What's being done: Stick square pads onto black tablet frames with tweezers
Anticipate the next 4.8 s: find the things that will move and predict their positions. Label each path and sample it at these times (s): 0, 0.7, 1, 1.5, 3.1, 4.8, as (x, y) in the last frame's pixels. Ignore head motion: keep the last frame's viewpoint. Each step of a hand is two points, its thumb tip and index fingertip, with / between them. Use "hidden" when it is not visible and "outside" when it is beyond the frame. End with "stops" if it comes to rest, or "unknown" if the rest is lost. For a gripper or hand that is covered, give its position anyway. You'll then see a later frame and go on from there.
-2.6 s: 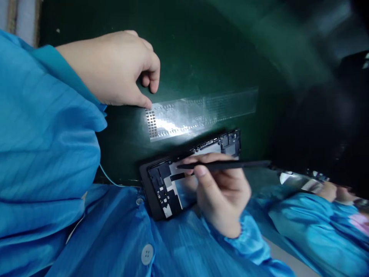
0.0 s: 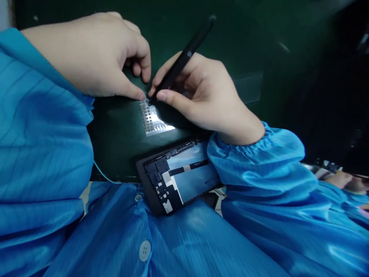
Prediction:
black tweezers: (183, 58) (307, 99) (278, 139) (234, 84) (238, 103) (288, 193)
left hand: (156, 92)/(140, 79) (152, 94)/(135, 70) unknown
right hand: (146, 98)/(152, 84) (241, 104)/(244, 105) (233, 134)/(242, 127) (181, 115)/(184, 107) (201, 116)/(203, 109) (251, 179)/(264, 177)

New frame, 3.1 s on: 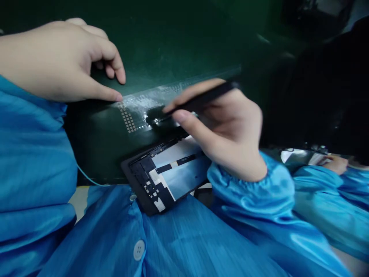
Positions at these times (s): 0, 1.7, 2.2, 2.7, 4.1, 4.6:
black tweezers: (199, 100) (273, 181) (257, 212) hidden (325, 173) (144, 86)
black tablet frame: (172, 169) hidden (263, 178) hidden hidden hidden
black tablet frame: hidden hidden outside outside (194, 164) (169, 160)
right hand: (169, 115)/(171, 108) (238, 171)/(248, 168) (229, 194)/(239, 175) unknown

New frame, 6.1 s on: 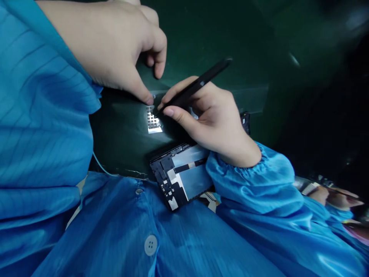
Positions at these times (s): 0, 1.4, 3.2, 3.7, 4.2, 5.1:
black tweezers: (193, 87) (202, 92) (194, 96) (298, 131) (316, 116) (323, 150)
right hand: (162, 110)/(163, 102) (165, 118)/(167, 110) (160, 119)/(162, 115) (259, 123)/(259, 123) (225, 123)/(230, 117) (294, 145)/(285, 150)

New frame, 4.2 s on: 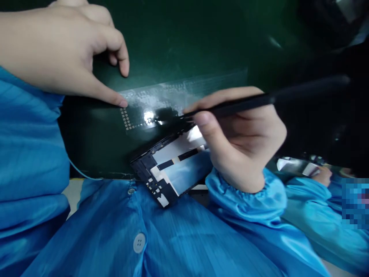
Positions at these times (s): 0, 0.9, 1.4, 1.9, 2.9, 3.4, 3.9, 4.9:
black tweezers: (259, 101) (290, 132) (281, 166) (234, 195) hidden hidden outside (139, 54)
black tablet frame: (179, 158) (179, 158) (181, 154) (184, 151) hidden hidden hidden hidden
black tablet frame: hidden hidden hidden hidden outside outside (219, 157) (175, 160)
right hand: (187, 117)/(190, 111) (264, 130)/(258, 136) (248, 161)/(254, 159) (224, 190)/(221, 193) outside unknown

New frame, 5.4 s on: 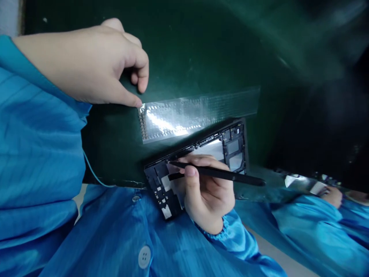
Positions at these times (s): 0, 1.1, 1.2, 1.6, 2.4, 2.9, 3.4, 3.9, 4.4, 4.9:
black tweezers: (218, 173) (224, 87) (246, 152) (230, 169) (188, 79) (274, 149) (253, 103) (182, 85) (279, 147) (304, 114)
left hand: (162, 102)/(134, 89) (138, 104)/(134, 88) (148, 106)/(132, 86) (159, 106)/(133, 85) (152, 96)/(135, 83) unknown
right hand: (185, 169)/(189, 164) (178, 113)/(179, 112) (211, 145)/(211, 147) (191, 163)/(194, 158) (157, 107)/(162, 103) (237, 141)/(238, 137) (194, 123)/(191, 118) (152, 116)/(157, 109) (242, 136)/(242, 135) (220, 125)/(220, 116)

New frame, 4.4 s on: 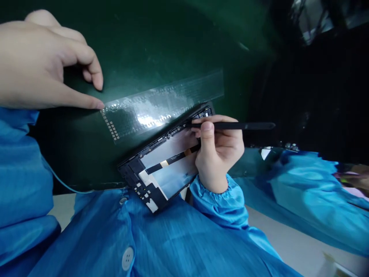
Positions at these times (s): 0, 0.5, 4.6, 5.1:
black tweezers: (231, 126) (223, 94) (232, 129) (236, 127)
right hand: (202, 122)/(202, 121) (167, 115)/(166, 106) (195, 130)/(197, 122) (200, 127)/(200, 121)

